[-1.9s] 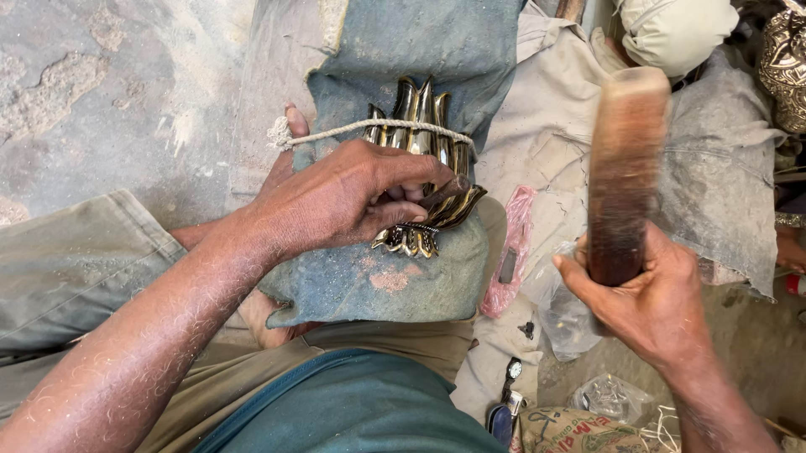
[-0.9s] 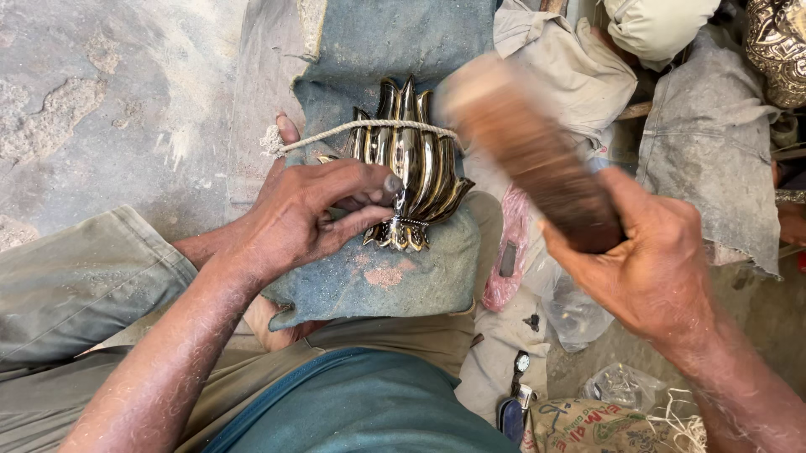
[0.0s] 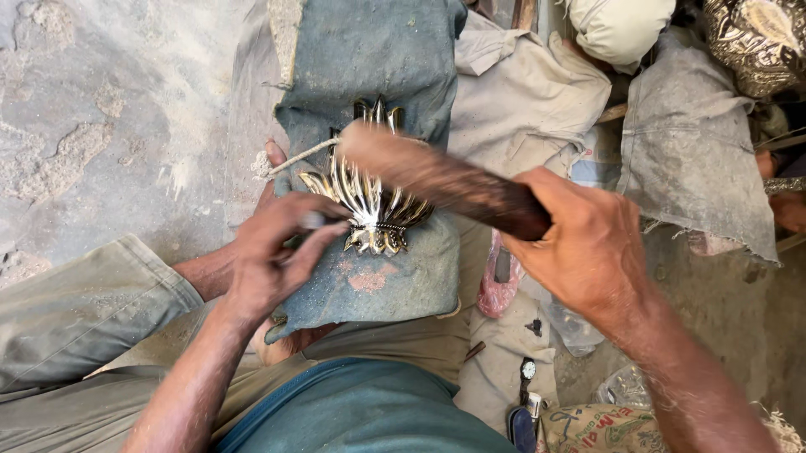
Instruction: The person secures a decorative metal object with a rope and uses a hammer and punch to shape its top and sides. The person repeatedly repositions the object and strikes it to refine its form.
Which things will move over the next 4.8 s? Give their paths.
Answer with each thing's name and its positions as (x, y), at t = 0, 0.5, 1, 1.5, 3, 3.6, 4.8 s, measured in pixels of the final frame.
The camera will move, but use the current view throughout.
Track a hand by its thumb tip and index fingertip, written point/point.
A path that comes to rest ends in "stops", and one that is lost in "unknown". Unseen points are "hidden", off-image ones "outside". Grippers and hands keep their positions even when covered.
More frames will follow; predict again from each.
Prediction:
wooden mallet stick: (456, 186) (458, 294) (451, 283) (451, 283) (523, 195) (518, 231) (531, 182)
dark metal punch: (317, 220) (224, 204) (258, 211) (292, 208) (469, 168) (465, 189) (429, 154)
left hand: (345, 231)/(336, 216) (252, 210)/(226, 197) (282, 220)/(265, 206) (318, 226)/(305, 210) (461, 185)/(476, 156) (449, 189)/(473, 172) (432, 183)/(421, 152)
right hand: (508, 229)/(526, 205) (437, 304)/(443, 292) (428, 293)/(441, 275) (427, 291)/(437, 277) (535, 227)/(541, 208) (497, 270)/(505, 244) (524, 228)/(536, 203)

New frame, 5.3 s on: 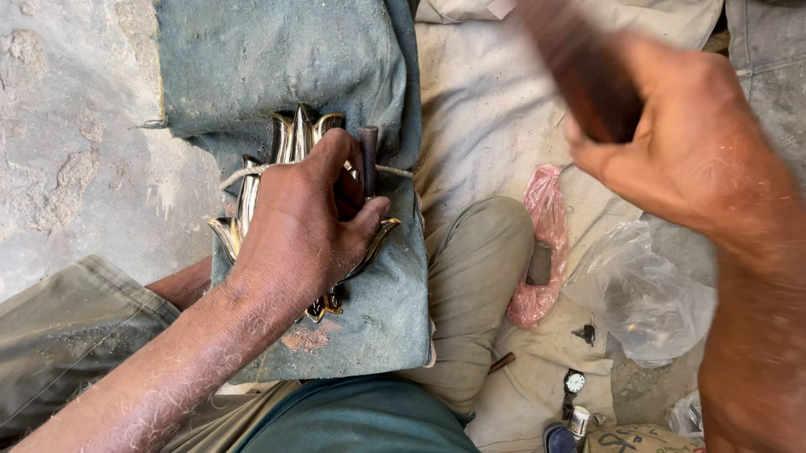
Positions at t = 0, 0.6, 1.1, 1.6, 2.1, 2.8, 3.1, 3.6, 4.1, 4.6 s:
wooden mallet stick: (587, 69) (521, 134) (576, 144) (533, 245) (532, 312) (555, 363) (562, 318) (543, 191) (533, 204) (608, 139)
dark metal punch: (369, 170) (372, 180) (407, 194) (424, 204) (454, 232) (451, 278) (402, 206) (359, 195) (379, 205) (379, 189)
left hand: (380, 207)/(354, 171) (382, 217)/(356, 187) (405, 223)/(413, 178) (406, 219)/(436, 178) (423, 227)/(418, 240) (439, 248)/(434, 270) (399, 213)/(411, 203) (374, 231)/(345, 205) (383, 234)/(383, 191) (379, 224)/(383, 174)
right hand: (575, 142)/(576, 88) (549, 213)/(560, 143) (560, 235)/(578, 213) (534, 294)/(539, 270) (481, 345)/(496, 333) (482, 358)/(498, 357) (501, 330)/(519, 318) (564, 252)/(589, 186) (575, 258)/(591, 189) (567, 240)/(596, 169)

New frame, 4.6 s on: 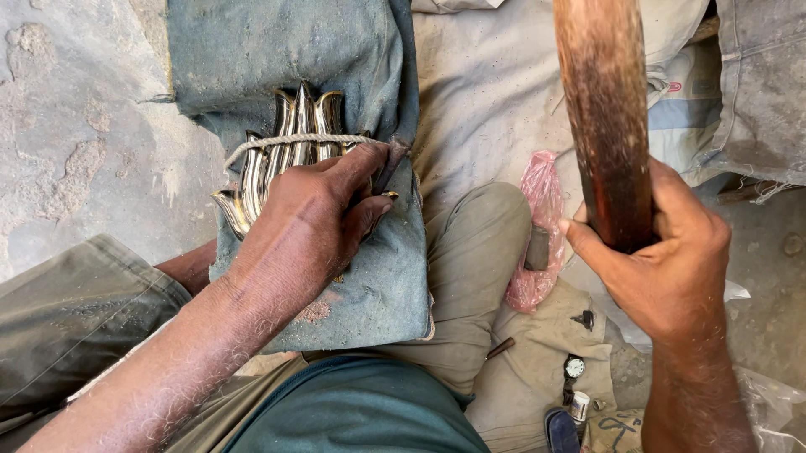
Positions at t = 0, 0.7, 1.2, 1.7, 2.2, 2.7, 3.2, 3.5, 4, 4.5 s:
wooden mallet stick: (609, 126) (495, 144) (553, 114) (544, 162) (501, 191) (444, 163) (466, 158) (503, 201) (518, 184) (513, 270)
dark metal punch: (387, 171) (345, 187) (348, 184) (359, 185) (371, 188) (330, 203) (327, 202) (350, 201) (359, 205) (149, 182)
left hand: (386, 205)/(391, 157) (366, 215)/(334, 211) (364, 215)/(339, 199) (371, 217)/(364, 175) (369, 217)/(373, 180) (355, 224)/(325, 211) (354, 225)/(319, 225) (362, 229)/(351, 200) (360, 232)/(364, 198) (199, 209)/(174, 196)
right hand: (568, 224)/(598, 155) (539, 209)/(540, 122) (558, 198)/(603, 119) (575, 224)/(594, 171) (550, 246)/(547, 165) (528, 219)/(518, 144) (519, 227)/(517, 153) (560, 222)/(558, 159) (543, 245)/(561, 194) (491, 294)/(500, 270)

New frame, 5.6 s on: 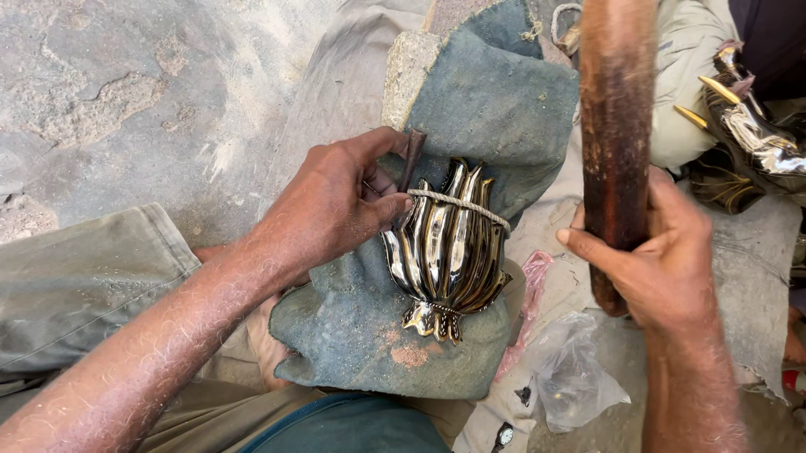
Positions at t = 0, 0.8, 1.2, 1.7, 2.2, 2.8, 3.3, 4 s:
wooden mallet stick: (617, 145) (598, 190) (594, 174) (525, 140) (484, 124) (686, 155) (602, 243) (652, 291)
dark metal punch: (408, 170) (434, 183) (435, 184) (391, 173) (375, 177) (427, 188) (437, 213) (432, 212)
left hand: (401, 206)/(410, 153) (416, 214)/(437, 162) (410, 217)/(437, 171) (389, 207)/(387, 160) (388, 212)/(370, 168) (409, 222)/(429, 173) (417, 234)/(459, 187) (418, 239)/(448, 202)
right hand: (560, 235)/(593, 172) (578, 268)/(585, 204) (584, 261)/(600, 213) (581, 179)/(574, 122) (556, 150)/(510, 77) (582, 224)/(601, 159) (573, 314)/(592, 280) (551, 331)/(580, 309)

